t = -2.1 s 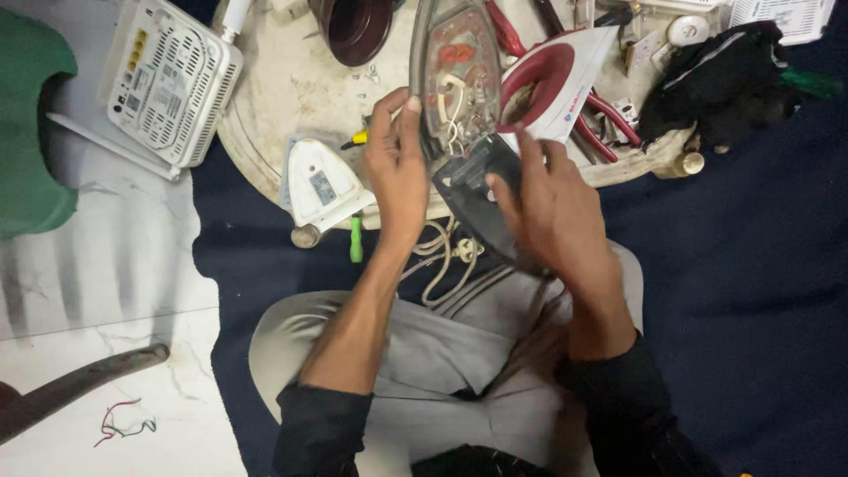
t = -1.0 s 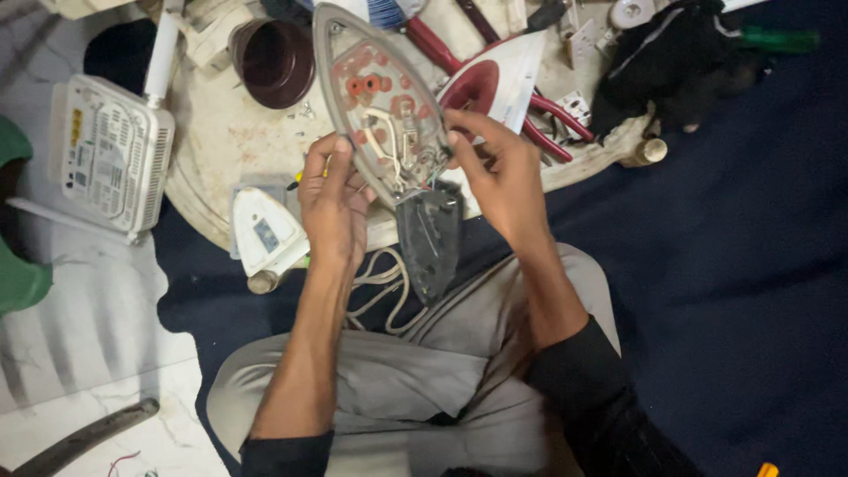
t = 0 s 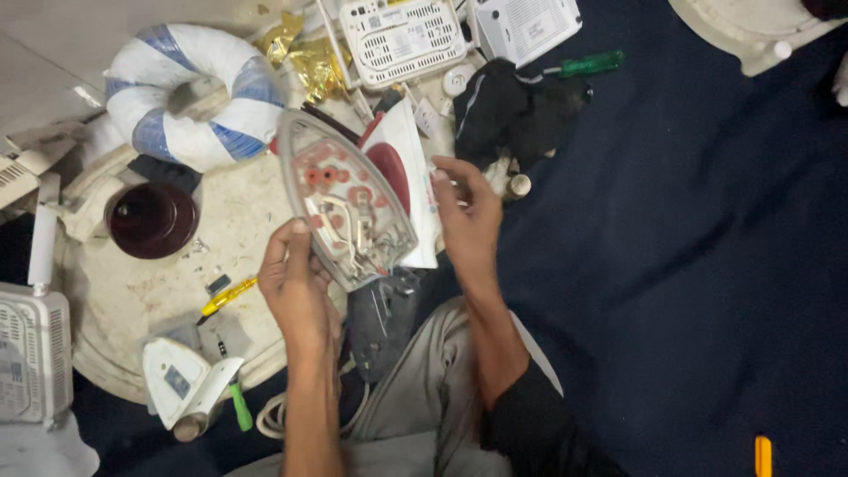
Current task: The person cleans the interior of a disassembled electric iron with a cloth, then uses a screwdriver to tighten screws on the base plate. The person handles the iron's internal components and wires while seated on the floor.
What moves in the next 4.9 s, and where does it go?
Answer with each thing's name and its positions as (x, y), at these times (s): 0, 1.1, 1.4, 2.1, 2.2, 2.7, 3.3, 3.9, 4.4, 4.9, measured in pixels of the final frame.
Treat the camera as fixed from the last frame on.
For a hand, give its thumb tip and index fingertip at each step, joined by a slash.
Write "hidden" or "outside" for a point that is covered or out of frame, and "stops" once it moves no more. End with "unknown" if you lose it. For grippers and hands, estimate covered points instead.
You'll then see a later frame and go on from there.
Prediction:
metal iron base plate with wiring: (343, 201) (328, 217) (228, 267) (210, 270) (211, 263) (232, 255) (243, 270) (232, 270) (255, 267) (259, 274)
black cloth: (517, 113) (417, 180) (327, 291) (274, 312) (268, 322) (285, 304) (311, 281) (298, 281) (310, 271) (324, 260)
dark grey iron cover plate: (380, 322) (391, 335) hidden hidden hidden hidden hidden hidden (326, 353) (333, 356)
left hand: (298, 229)/(314, 226) (289, 244)/(304, 238) (210, 326)/(222, 310) (222, 362)/(213, 330) (222, 360)/(216, 329) (240, 356)/(229, 319) (243, 335)/(246, 316) (227, 333)/(230, 316) (241, 321)/(241, 307) (246, 325)/(249, 311)
right hand: (438, 178)/(438, 162) (394, 234)/(392, 215) (285, 387)/(274, 357) (254, 382)/(209, 360) (244, 388)/(207, 360) (264, 370)/(258, 341) (283, 326)/(295, 317) (273, 332)/(245, 317) (295, 313)/(280, 308) (326, 297)/(303, 288)

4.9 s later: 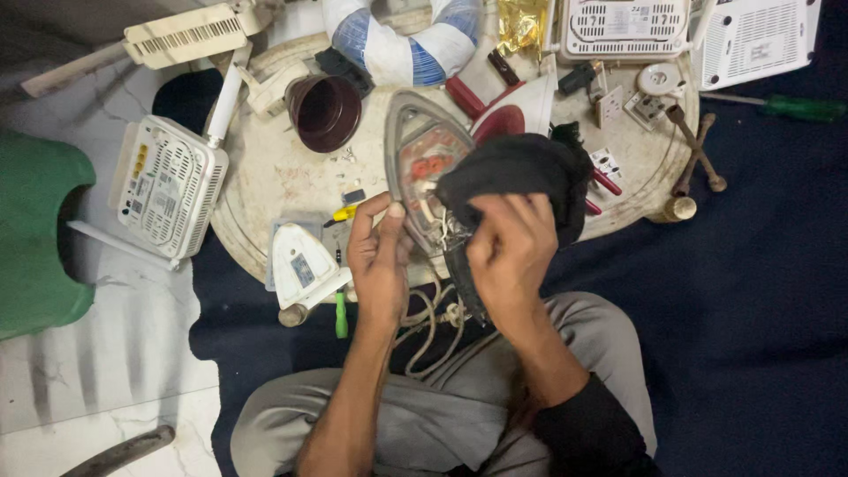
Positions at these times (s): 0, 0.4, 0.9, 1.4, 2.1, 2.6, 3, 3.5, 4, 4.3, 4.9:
metal iron base plate with wiring: (427, 170) (428, 171) (421, 154) (409, 155) (409, 167) (411, 171) (415, 175) (417, 153) (393, 152) (388, 161) (383, 168)
black cloth: (517, 179) (529, 163) (499, 160) (506, 160) (525, 167) (522, 169) (539, 182) (539, 179) (538, 181) (537, 186) (507, 185)
dark grey iron cover plate: (464, 276) (468, 277) (475, 292) (472, 293) (468, 271) (470, 270) (472, 275) (483, 285) (474, 282) (471, 286) (456, 285)
left hand: (398, 213)/(401, 202) (392, 210)/(394, 198) (399, 212)/(403, 201) (393, 211)/(400, 201) (372, 201)/(380, 189) (375, 204)/(387, 187) (379, 205)/(390, 191) (471, 237)/(443, 183) (435, 216)/(426, 186) (431, 204)/(422, 184) (456, 246)/(442, 183)
right hand: (491, 216)/(476, 199) (501, 206)/(489, 184) (467, 215)/(446, 186) (449, 211)/(454, 184) (475, 184)/(477, 172) (497, 179)/(484, 162) (463, 185)/(474, 155) (462, 187)/(471, 161) (439, 204)/(436, 172) (432, 193)/(427, 169) (467, 216)/(458, 181)

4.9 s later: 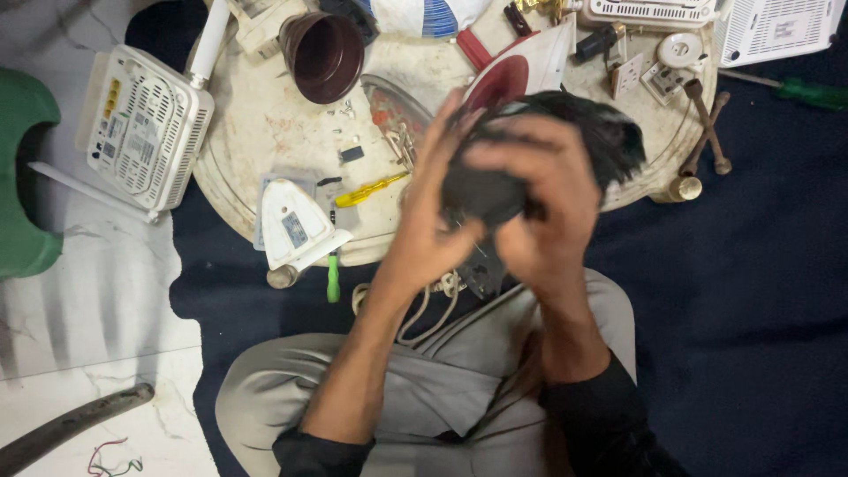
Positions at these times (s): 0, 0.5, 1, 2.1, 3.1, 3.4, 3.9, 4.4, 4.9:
metal iron base plate with wiring: (398, 125) (398, 125) (405, 123) (374, 117) (385, 110) (392, 115) (411, 117) (423, 120) (426, 134)
black cloth: (530, 152) (407, 148) (376, 168) (397, 160) (401, 148) (398, 148) (388, 138) (402, 144) (380, 140)
dark grey iron cover plate: (480, 262) (480, 262) (480, 262) (468, 242) (475, 245) (480, 240) stops
left hand: (463, 217)/(456, 146) (400, 186)/(371, 118) (361, 156)/(335, 141) (418, 170)/(404, 128) (431, 173)/(439, 132) (419, 178)/(425, 129) (408, 161)/(404, 114) (420, 155)/(426, 120) (384, 166)/(382, 105)
right hand: (486, 185)/(484, 145) (437, 190)/(419, 121) (444, 145)/(448, 111) (453, 158)/(444, 142) (459, 153)/(441, 125) (459, 152)/(447, 126) (477, 150)/(463, 126) (474, 146)/(463, 120) (479, 148)/(469, 128)

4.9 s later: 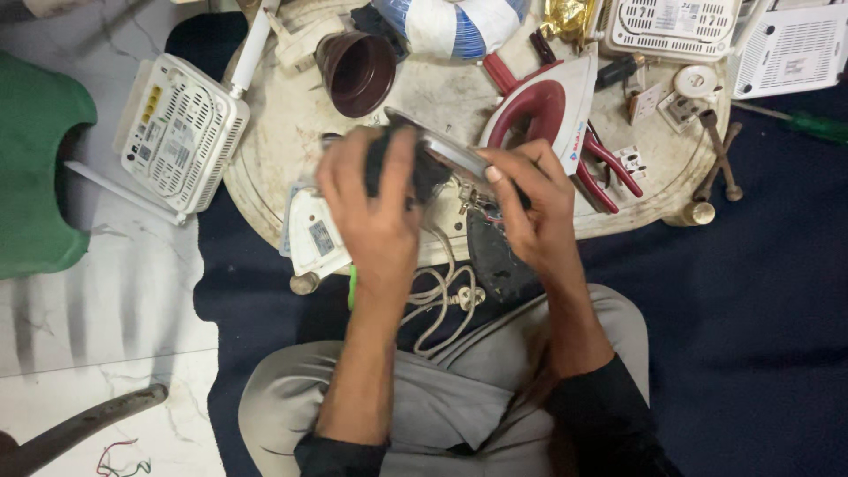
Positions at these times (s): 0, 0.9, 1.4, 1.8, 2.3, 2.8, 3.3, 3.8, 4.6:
metal iron base plate with wiring: (453, 159) (487, 164) (493, 165) (488, 162) (517, 158) (523, 163) (512, 169) (517, 174) (535, 163)
black cloth: (404, 162) (456, 187) (450, 188) (451, 187) (459, 179) (459, 198) (456, 191) (468, 195) (469, 181)
left hand: (405, 186)/(411, 130) (474, 196)/(484, 160) (466, 187)/(470, 154) (468, 191)/(469, 157) (461, 180)/(444, 142) (460, 200)/(449, 166) (465, 191)/(470, 160) (466, 184)/(458, 153) (468, 181)/(458, 142)
right hand: (495, 173)/(487, 154) (514, 165)/(499, 147) (526, 168)/(504, 161) (518, 168)/(502, 157) (556, 155)/(530, 143) (587, 152)/(564, 138) (553, 156)/(528, 149) (562, 162)/(536, 154) (586, 155)/(560, 142)

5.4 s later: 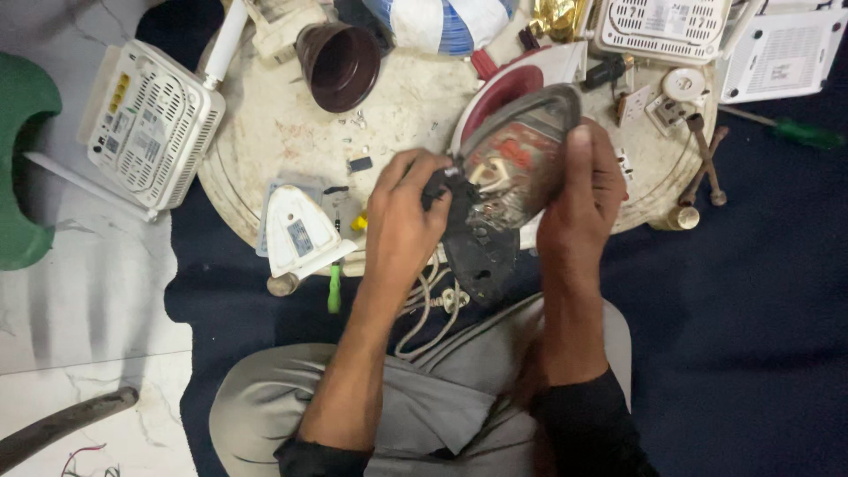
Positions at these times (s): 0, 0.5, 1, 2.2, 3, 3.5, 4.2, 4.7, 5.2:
metal iron base plate with wiring: (517, 156) (535, 141) (506, 158) (496, 135) (488, 141) (490, 155) (501, 150) (523, 149) (534, 148)
black cloth: (448, 196) (439, 177) (444, 169) (474, 169) (457, 157) (453, 144) (465, 216) (387, 168) (408, 181)
left hand: (443, 193)/(445, 158) (461, 187)/(413, 142) (448, 174)/(456, 145) (519, 219)/(532, 200) (487, 196)/(479, 168) (456, 176)/(448, 157) (498, 259)/(499, 247) (343, 171)/(331, 155) (370, 155)/(368, 150)
right hand: (583, 137)/(555, 123) (609, 125)/(585, 106) (559, 133)/(533, 127) (553, 132)/(531, 120) (521, 155)/(498, 143) (523, 154)/(499, 144) (564, 136)/(544, 119) (598, 133)/(573, 111) (614, 134)/(589, 107)

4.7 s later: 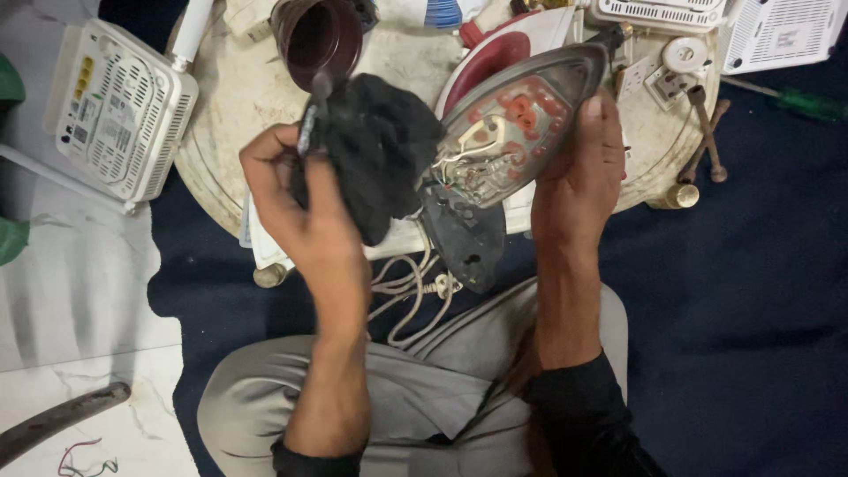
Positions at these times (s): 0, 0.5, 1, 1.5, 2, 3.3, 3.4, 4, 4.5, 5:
metal iron base plate with wiring: (517, 126) (529, 125) (533, 111) (515, 118) (520, 119) (521, 129) (522, 126) (504, 131) (504, 124) (489, 120)
black cloth: (371, 148) (394, 162) (455, 128) (451, 167) (388, 153) (423, 163) (427, 160) (428, 195) stops
dark grey iron cover plate: (466, 238) (465, 246) (489, 246) (477, 240) (465, 235) stops
left hand: (322, 151)/(308, 134) (352, 134)/(350, 127) (464, 174)/(476, 142) (489, 208)/(493, 169) (345, 148)/(352, 136) (431, 171)/(436, 144) (422, 163)/(427, 140) (440, 159)/(423, 132) (445, 158)/(435, 141) (435, 151)/(428, 139)
right hand: (598, 108)/(572, 83) (615, 109)/(588, 79) (595, 111)/(574, 81) (595, 109)/(574, 85) (608, 101)/(594, 67) (603, 114)/(578, 98) (603, 115)/(582, 88) (579, 116)/(555, 102) (573, 106)/(564, 69) (500, 140)/(524, 88)

